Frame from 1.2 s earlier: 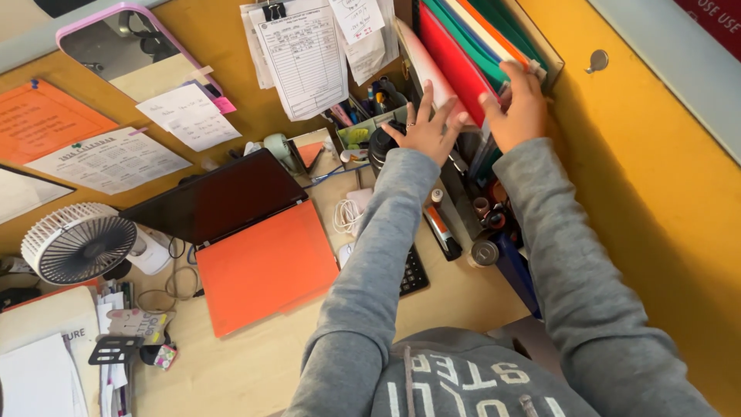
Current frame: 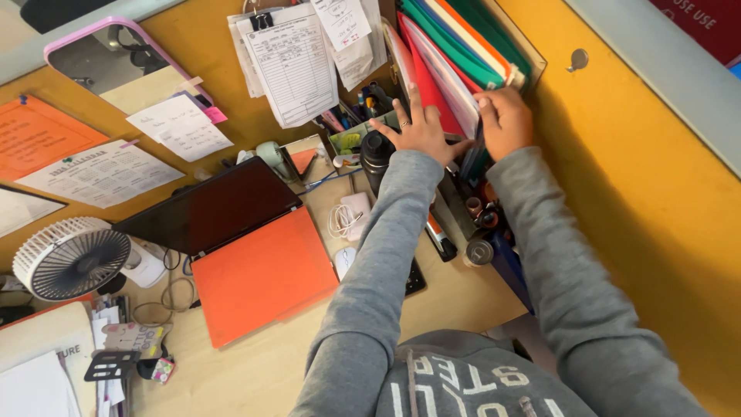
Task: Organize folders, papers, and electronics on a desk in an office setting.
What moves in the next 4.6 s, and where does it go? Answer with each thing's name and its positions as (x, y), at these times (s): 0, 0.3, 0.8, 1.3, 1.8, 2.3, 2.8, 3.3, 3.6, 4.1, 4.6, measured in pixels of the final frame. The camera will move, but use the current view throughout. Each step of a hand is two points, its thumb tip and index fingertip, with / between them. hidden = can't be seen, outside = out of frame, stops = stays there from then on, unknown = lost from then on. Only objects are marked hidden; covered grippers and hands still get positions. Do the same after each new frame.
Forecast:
red folder with papers: (438, 76) (439, 75) (434, 75) (432, 70) (432, 70) (428, 66) (403, 56) (288, 159) (295, 209) (296, 269) (287, 264)
left hand: (474, 145)/(429, 110) (466, 130)/(427, 110) (452, 132)/(429, 114) (460, 132)/(432, 97) (468, 121)/(448, 111) (457, 128)/(452, 120) (384, 91)/(396, 75) (312, 210)/(328, 203) (265, 281)/(246, 264) (249, 293)/(229, 278) (287, 322)/(279, 296)
right hand: (483, 101)/(480, 97) (485, 112)/(479, 102) (478, 113)/(474, 102) (472, 126)/(470, 108) (480, 128)/(487, 110) (460, 137)/(467, 116) (465, 118)/(460, 87) (276, 187)/(261, 168) (288, 265)/(289, 247) (318, 306)/(321, 309) (328, 298)/(328, 302)

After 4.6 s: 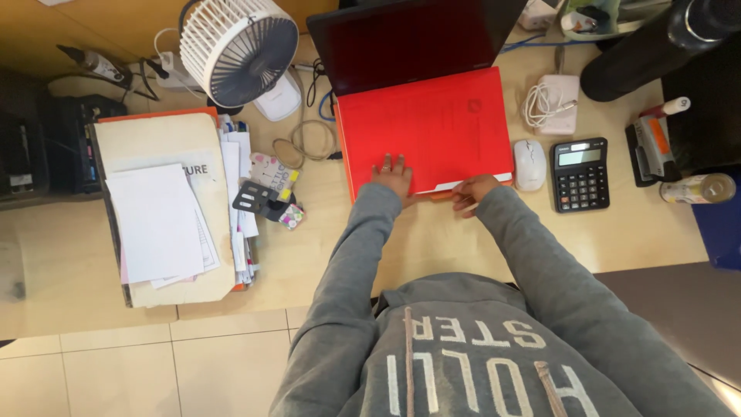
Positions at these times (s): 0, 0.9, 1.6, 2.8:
red folder with papers: (425, 132) (444, 109) (440, 111) (433, 113)
left hand: (416, 198)/(406, 167) (417, 175)/(416, 144) (426, 174)/(414, 147) (437, 175)/(434, 149)
right hand: (460, 184)/(455, 188) (463, 158)/(460, 153) (477, 148)/(474, 151) (478, 176)/(494, 161)

